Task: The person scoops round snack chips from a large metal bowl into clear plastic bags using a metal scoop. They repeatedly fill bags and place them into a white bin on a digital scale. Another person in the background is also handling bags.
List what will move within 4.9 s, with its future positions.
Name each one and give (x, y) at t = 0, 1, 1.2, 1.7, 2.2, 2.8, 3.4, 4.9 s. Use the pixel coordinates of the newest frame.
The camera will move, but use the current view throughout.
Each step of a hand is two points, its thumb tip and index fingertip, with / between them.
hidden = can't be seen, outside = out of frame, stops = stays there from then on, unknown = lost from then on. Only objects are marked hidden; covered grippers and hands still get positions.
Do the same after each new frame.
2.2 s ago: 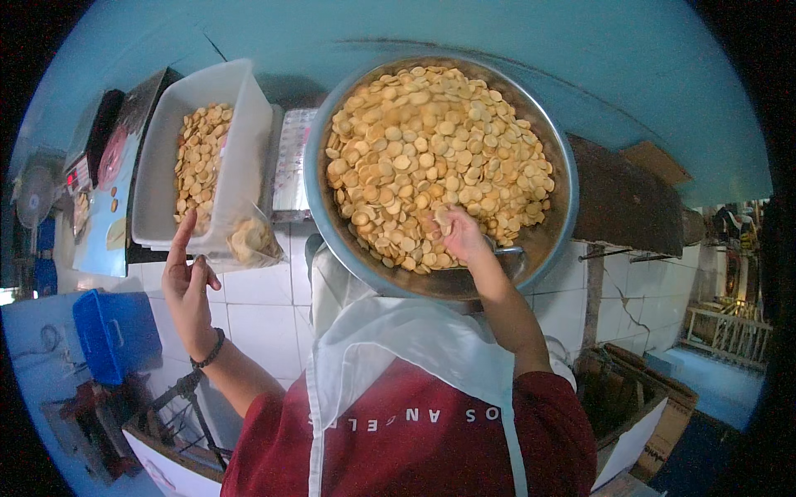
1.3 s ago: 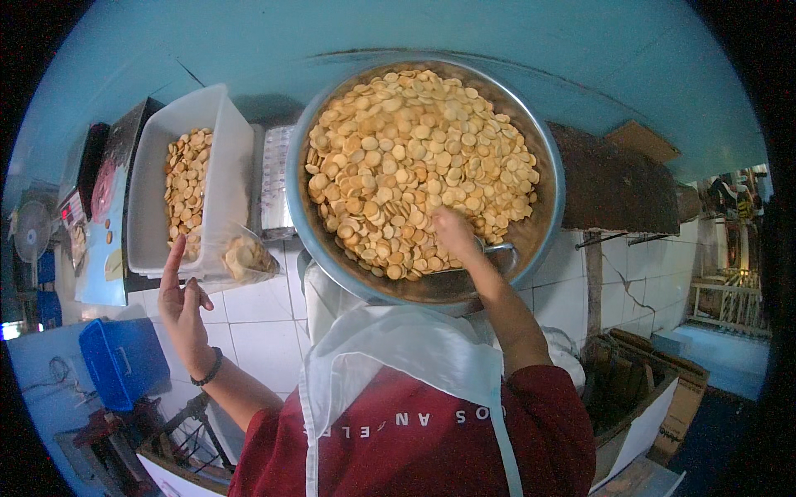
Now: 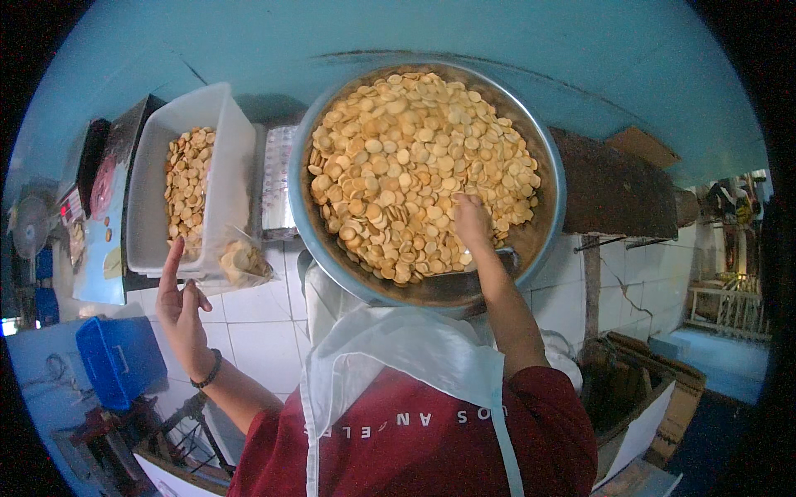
clear plastic bag: (240, 260) (233, 255) (233, 245) (279, 218) (307, 209) stops
handful of round chips: hidden hidden hidden hidden (461, 166) (495, 168) (465, 130) (473, 133)
left hand: (191, 286)/(174, 244) (182, 287)/(164, 242) (180, 282)/(164, 232) (223, 249)/(227, 189) (256, 231)/(261, 181) (248, 241)/(253, 186) (247, 240)/(253, 186) (255, 252)/(266, 196)
right hand: (457, 209)/(457, 196) (404, 173)/(405, 160) (379, 157)/(379, 143) (387, 170)/(389, 165) (451, 166)/(454, 157) (497, 152)/(488, 155) (454, 128)/(461, 118) (474, 110)/(467, 110)

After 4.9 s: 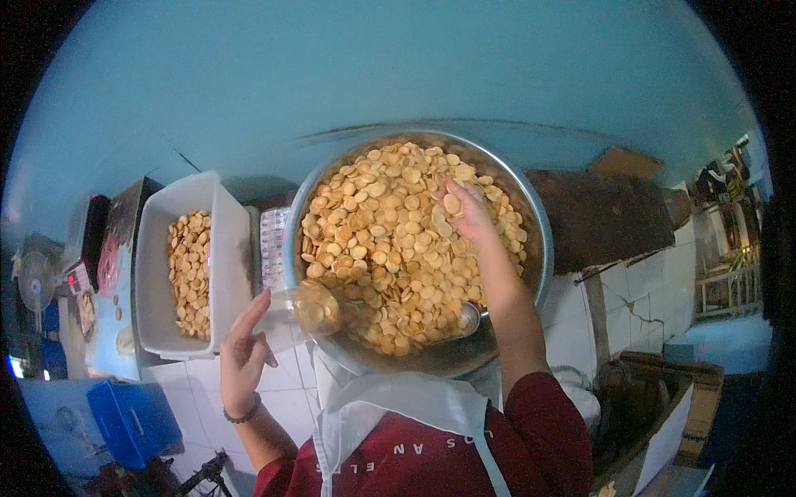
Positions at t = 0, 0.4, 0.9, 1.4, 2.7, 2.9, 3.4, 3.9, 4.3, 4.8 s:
metal scoop: (463, 319) (463, 319) (463, 319) (463, 319) (452, 305) (457, 288) (406, 310) (481, 320) (415, 330) (409, 266)
clear plastic bag: (306, 309) (325, 320) (336, 324) (330, 319) (255, 351) (304, 330) (338, 344) (145, 322) (186, 323) (192, 330)
handful of round chips: (453, 204) (466, 237) (504, 288) hidden hidden hidden hidden hidden hidden hidden
left hand: (260, 348)/(264, 300) (274, 337)/(281, 289) (282, 326)/(293, 281) (271, 319)/(286, 278) (216, 369)/(207, 312) (264, 332)/(276, 282) (334, 318)/(333, 272) (133, 315)/(134, 303) (216, 321)/(216, 317) (304, 299)/(301, 289)
right hand: (451, 182)/(445, 181) (461, 243)/(454, 239) (496, 298)/(491, 291) (631, 477)/(637, 479) (493, 299)/(494, 287) (509, 273)/(510, 262) (475, 252)/(477, 232) (506, 300)/(506, 286) (433, 318)/(432, 314) (457, 280)/(456, 249)

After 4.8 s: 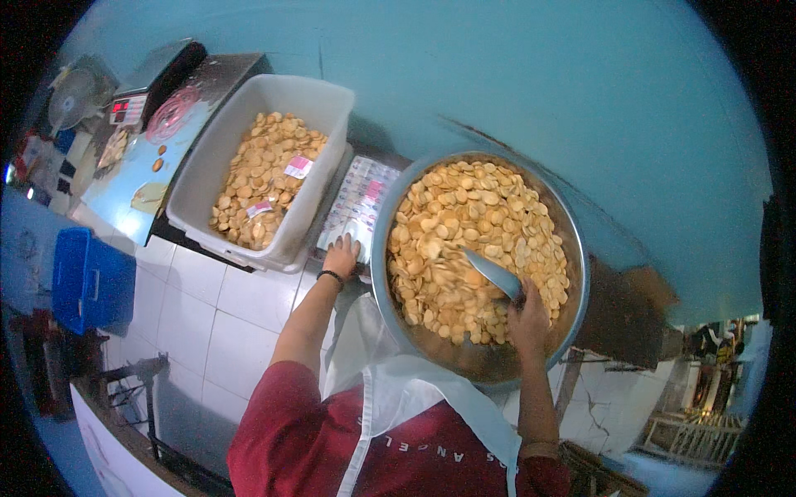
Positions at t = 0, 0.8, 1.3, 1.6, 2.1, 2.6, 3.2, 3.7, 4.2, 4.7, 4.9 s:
metal scoop: (495, 275) (457, 334) (461, 312) (497, 309) (545, 318) (604, 321) (467, 336) (478, 318) (550, 314) (578, 311) (545, 316)
clear plastic bag: hidden (328, 239) (302, 237) (343, 232) (409, 245) (455, 260) (350, 211) (384, 226) (410, 260) (428, 273) (441, 276)
left hand: (352, 255)/(354, 244) (333, 229)/(334, 224) (341, 209)/(338, 191) (396, 254)/(403, 246) (462, 292)/(483, 250) (475, 271)/(498, 241) (380, 226)/(401, 166) (383, 246)/(409, 190) (403, 278)/(431, 244) (437, 282)/(459, 241) (445, 294)/(469, 255)
right hand: (516, 305)/(530, 281) (471, 338)/(472, 333) (472, 319)/(471, 309) (508, 311)/(512, 302) (556, 294)/(557, 285) (612, 309)/(619, 301) (483, 335)/(484, 334) (495, 321)/(498, 310) (575, 294)/(572, 284) (593, 277)/(594, 268) (564, 302)/(567, 294)

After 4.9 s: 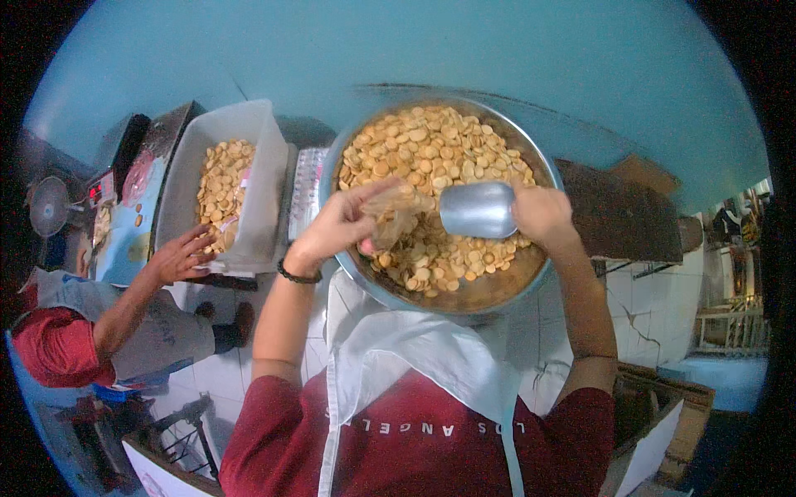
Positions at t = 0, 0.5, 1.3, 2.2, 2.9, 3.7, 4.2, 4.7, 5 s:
metal scoop: (479, 210) (453, 276) (461, 199) (480, 273) (396, 261) (495, 276) (415, 275) (443, 220) (499, 240)
clear plastic bag: (396, 221) (356, 233) (369, 219) (208, 178) (225, 204) (225, 204) (225, 204) hidden hidden
clear plastic bag: hidden hidden hidden hidden hidden hidden hidden (295, 218) (281, 234)
left hand: (370, 223)/(385, 183) (317, 240)/(344, 210) (333, 230)/(351, 185) (167, 202)/(170, 191) (305, 248)/(310, 239) (317, 243)/(319, 231) (312, 246)/(314, 243) (282, 220)/(281, 219) (273, 220)/(266, 223)
right hand: (520, 200)/(522, 192) (477, 277)/(478, 269) (518, 193)/(515, 184) (506, 257)/(509, 253) (420, 262)/(419, 261) (524, 269)/(527, 261) (432, 275)/(432, 275) (470, 241)/(474, 220) (527, 239)/(529, 225)

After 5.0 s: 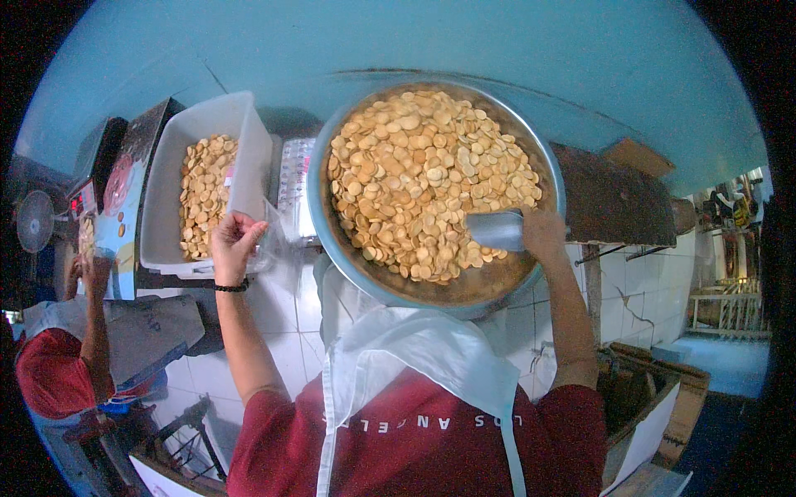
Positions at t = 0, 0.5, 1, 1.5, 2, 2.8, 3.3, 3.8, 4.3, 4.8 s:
metal scoop: (496, 230) (433, 266) (421, 239) (445, 199) (496, 182) (446, 264) (413, 224) (429, 183) (470, 165) (487, 256)
clear plastic bag: (270, 236) (254, 246) (317, 230) (348, 211) (409, 212) (314, 199) (325, 205) (366, 225) (310, 186) (203, 213)
left hand: (260, 223)/(253, 226) (238, 214)/(239, 205) (308, 223)/(323, 203) (388, 206)/(396, 175) (400, 199)/(407, 163) (262, 212)/(269, 154) (271, 215)/(282, 159) (351, 231)/(356, 187) (241, 191)/(241, 145) (203, 235)/(205, 231)
right hand: (525, 228)/(527, 214) (454, 264)/(451, 256) (442, 237)/(445, 228) (488, 186)/(486, 179) (549, 170)/(548, 157) (473, 257)/(472, 247) (445, 227)/(443, 215) (490, 157)/(491, 150) (530, 165)/(532, 154) (511, 249)/(516, 245)

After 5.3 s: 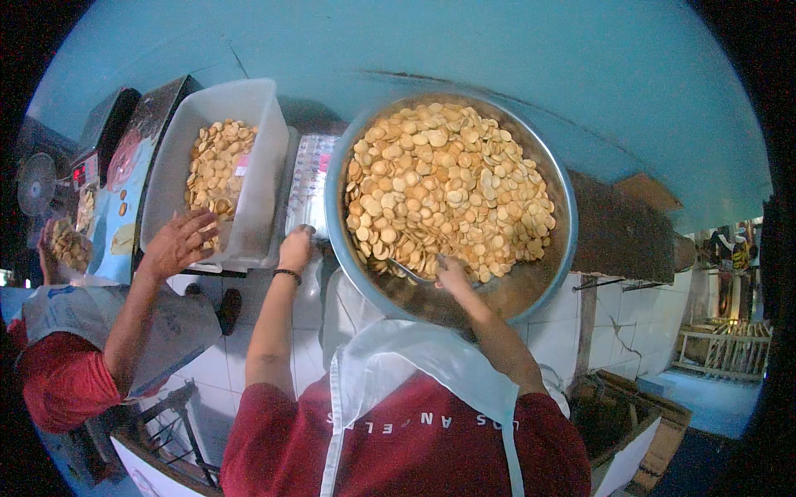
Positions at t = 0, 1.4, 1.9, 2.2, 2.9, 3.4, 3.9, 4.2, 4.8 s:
metal scoop: (417, 267) (474, 286) (426, 280) stops
clear plastic bag: hidden (308, 237) (286, 226) (320, 239) (329, 229) stops
left hand: (306, 243)/(312, 232) (307, 235)/(306, 233) (279, 204)/(278, 198) (309, 218)/(311, 197) (365, 232)/(366, 220) stops
right hand: (438, 268)/(438, 262) (500, 289)/(501, 279) (441, 284)/(444, 280) (448, 269)/(452, 262) (454, 248)/(458, 241) (431, 263)/(427, 257) (446, 222)/(450, 215) (435, 207)/(442, 202) (443, 210)/(437, 208)

